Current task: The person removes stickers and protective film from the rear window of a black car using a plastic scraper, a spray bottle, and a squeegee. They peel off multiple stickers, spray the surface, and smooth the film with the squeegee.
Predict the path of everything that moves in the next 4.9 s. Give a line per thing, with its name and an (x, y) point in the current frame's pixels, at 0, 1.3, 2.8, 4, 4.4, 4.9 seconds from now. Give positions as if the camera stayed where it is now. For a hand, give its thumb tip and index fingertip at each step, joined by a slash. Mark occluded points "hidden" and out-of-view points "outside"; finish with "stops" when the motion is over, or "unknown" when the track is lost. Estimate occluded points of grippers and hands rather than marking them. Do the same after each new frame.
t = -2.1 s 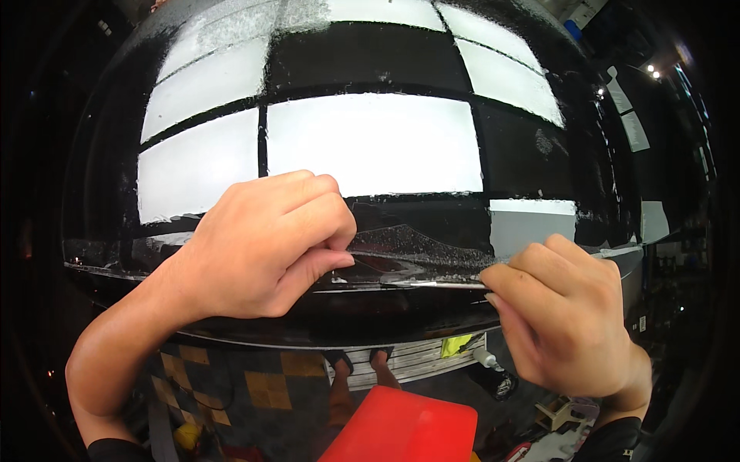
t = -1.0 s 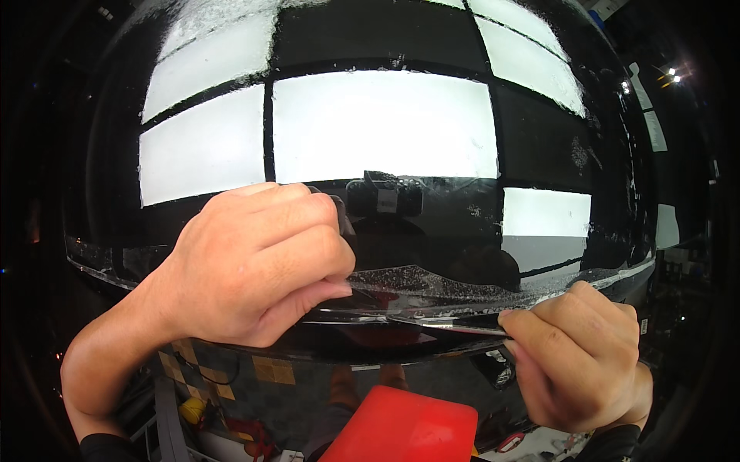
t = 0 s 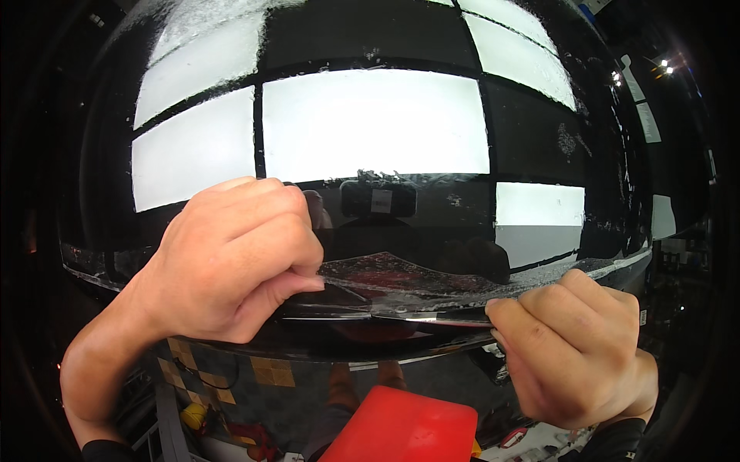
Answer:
slim metal utility knife: (456, 323) (515, 310) (573, 296) (595, 289) (600, 286) (609, 280)
clear film strip: (368, 283) (375, 282) (385, 274) (383, 276) (387, 271) (390, 262)
left hand: (310, 280)/(295, 267) (286, 265)/(278, 267) (240, 230)/(230, 235) (205, 204)/(189, 210) (197, 198)/(183, 200) (187, 190)/(173, 193)
right hand: (519, 332)/(503, 303) (570, 319)/(561, 294) (608, 308)/(606, 285) (622, 296)/(622, 275) (626, 293)/(626, 273) (632, 286)/(631, 271)

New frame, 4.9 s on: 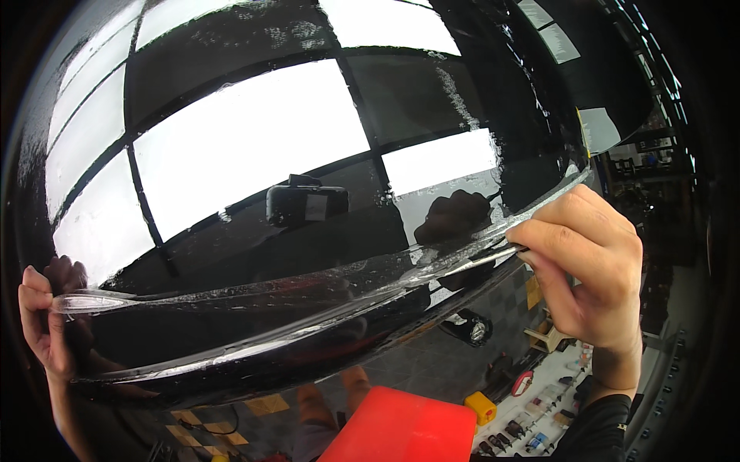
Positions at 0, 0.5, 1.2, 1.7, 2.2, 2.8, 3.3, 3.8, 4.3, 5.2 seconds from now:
slim metal utility knife: (486, 259) (498, 249) (490, 234) (484, 249) (490, 255) (490, 262) (498, 258) (500, 251) (511, 245) (533, 222)
clear film strip: (231, 296) (231, 275) (215, 167) (322, 255) (384, 252) (395, 274) (395, 271) (393, 268) (399, 264) (398, 256)
left hand: (56, 302)/(51, 306) (56, 293)/(53, 298) (61, 245)/(62, 239) (270, 267)/(238, 243) (346, 265)/(347, 243) (349, 286)/(344, 276) (347, 285)/(341, 276) (335, 286)/(336, 269) (318, 286)/(321, 274) (298, 282)/(303, 271)
right hand: (540, 254)/(526, 236) (549, 247)/(537, 232) (534, 246)/(530, 225) (537, 239)/(537, 230) (545, 250)/(544, 246) (547, 257)/(537, 237) (548, 247)/(540, 227) (556, 244)/(547, 225) (561, 239)/(553, 221) (571, 222)/(564, 204)

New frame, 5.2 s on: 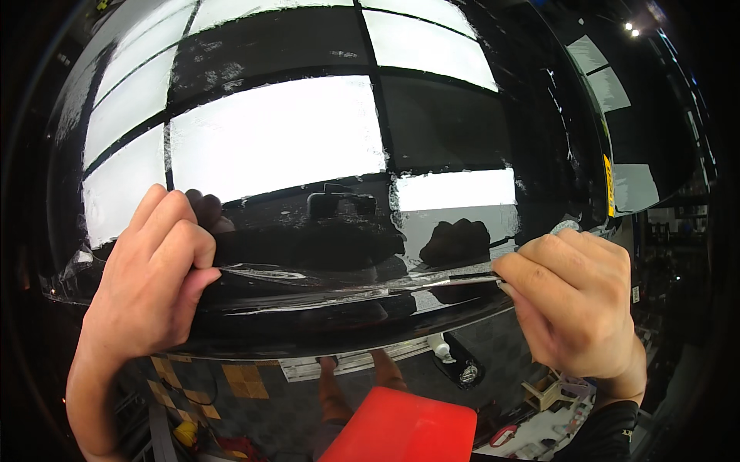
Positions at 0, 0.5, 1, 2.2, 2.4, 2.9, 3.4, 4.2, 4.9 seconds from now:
slim metal utility knife: (465, 280) (477, 276) (490, 274) (521, 269) (526, 268) (540, 265) (550, 258) (555, 249) (553, 249)
clear film strip: (295, 276) (303, 275) (310, 273) (324, 269) (328, 269) (332, 267) (330, 264) (480, 250) (498, 247)
left hand: (208, 273)/(196, 264) (197, 266)/(184, 261) (186, 259)/(177, 257) (155, 249)/(149, 248) (150, 250)/(147, 248) (139, 244)/(138, 245) (127, 247)/(125, 240) (412, 265)/(444, 210) (474, 259)/(484, 246)
right hand: (524, 289)/(508, 266) (535, 286)/(522, 265) (546, 284)/(535, 264) (561, 278)/(557, 257) (564, 280)/(561, 256) (574, 276)/(572, 255) (582, 264)/(580, 252) (585, 257)/(584, 246) (581, 255)/(581, 244)

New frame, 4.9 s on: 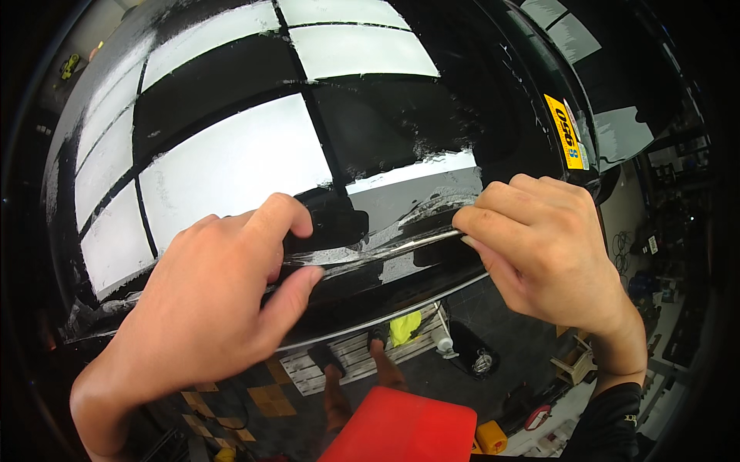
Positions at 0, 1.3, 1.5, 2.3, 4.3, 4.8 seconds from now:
slim metal utility knife: (430, 240) (473, 226) (479, 224) (504, 218) (540, 201) (545, 197)
clear film strip: (324, 256) (361, 241) (363, 239) (377, 233) (385, 213) (385, 212)
left hand: (283, 275)/(280, 261) (270, 255)/(258, 258) (267, 254)/(254, 256) (255, 245)/(239, 244) (215, 210)/(197, 211) (207, 203)/(186, 205)
right hand: (490, 239)/(473, 226) (523, 227)/(514, 214) (528, 226)/(518, 212) (544, 219)/(538, 209) (569, 204)/(564, 193) (571, 197)/(566, 189)

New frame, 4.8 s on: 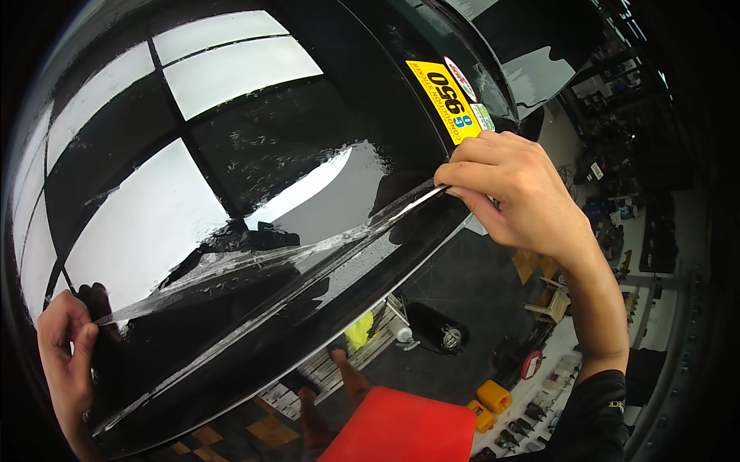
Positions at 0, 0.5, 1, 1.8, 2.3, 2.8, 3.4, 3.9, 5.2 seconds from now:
slim metal utility knife: (421, 200) (433, 192) (441, 185) (455, 176) (465, 170) (472, 163) (490, 224) (425, 384) outside
clear film strip: (249, 266) (246, 255) (248, 247) (252, 240) (251, 233) (235, 236) (201, 242) (36, 293) hidden
left hand: (92, 324)/(81, 330) (84, 317)/(76, 325) (77, 307)/(69, 319) (68, 298)/(62, 312) (65, 294)/(60, 309) (60, 289)/(55, 300) (65, 274)/(60, 279) unknown
right hand: (460, 189)/(450, 180) (470, 185)/(461, 174) (479, 179)/(469, 166) (484, 171)/(475, 161) (495, 164)/(486, 155) (502, 158)/(493, 150) (490, 244)/(477, 243) (428, 398)/(422, 390) outside

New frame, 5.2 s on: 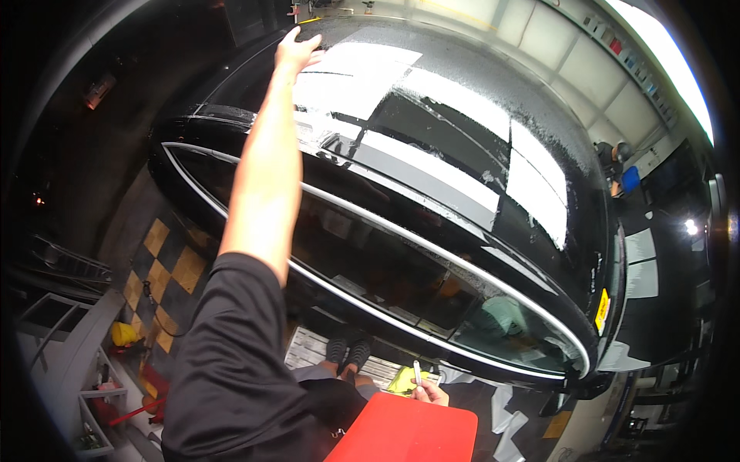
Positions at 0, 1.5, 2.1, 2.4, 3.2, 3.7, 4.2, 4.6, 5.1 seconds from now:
slim metal utility knife: (417, 374) (265, 347) (365, 398) (367, 419) (311, 421) (285, 458) (273, 445) (265, 435) (288, 424)
slatted aluminum step platform: (364, 365) (364, 365) (364, 365) (364, 365) (364, 365) (349, 370) (352, 373) (346, 371) (351, 368)
left hand: (318, 38)/(312, 33) (233, 374)/(231, 377) (253, 347)/(252, 343) (263, 367)/(265, 365) (276, 361)/(276, 360) (296, 352)/(298, 348) (297, 354)/(299, 349) (294, 354)/(297, 349) (292, 350)/(292, 345)
right hand: (416, 389)/(411, 380) (271, 356)/(267, 348) (364, 408)/(367, 404) (364, 424)/(369, 419) (306, 425)/(305, 425) (279, 459)/(278, 458) (254, 437)/(254, 436) (258, 436)/(258, 435) (282, 420)/(285, 418)

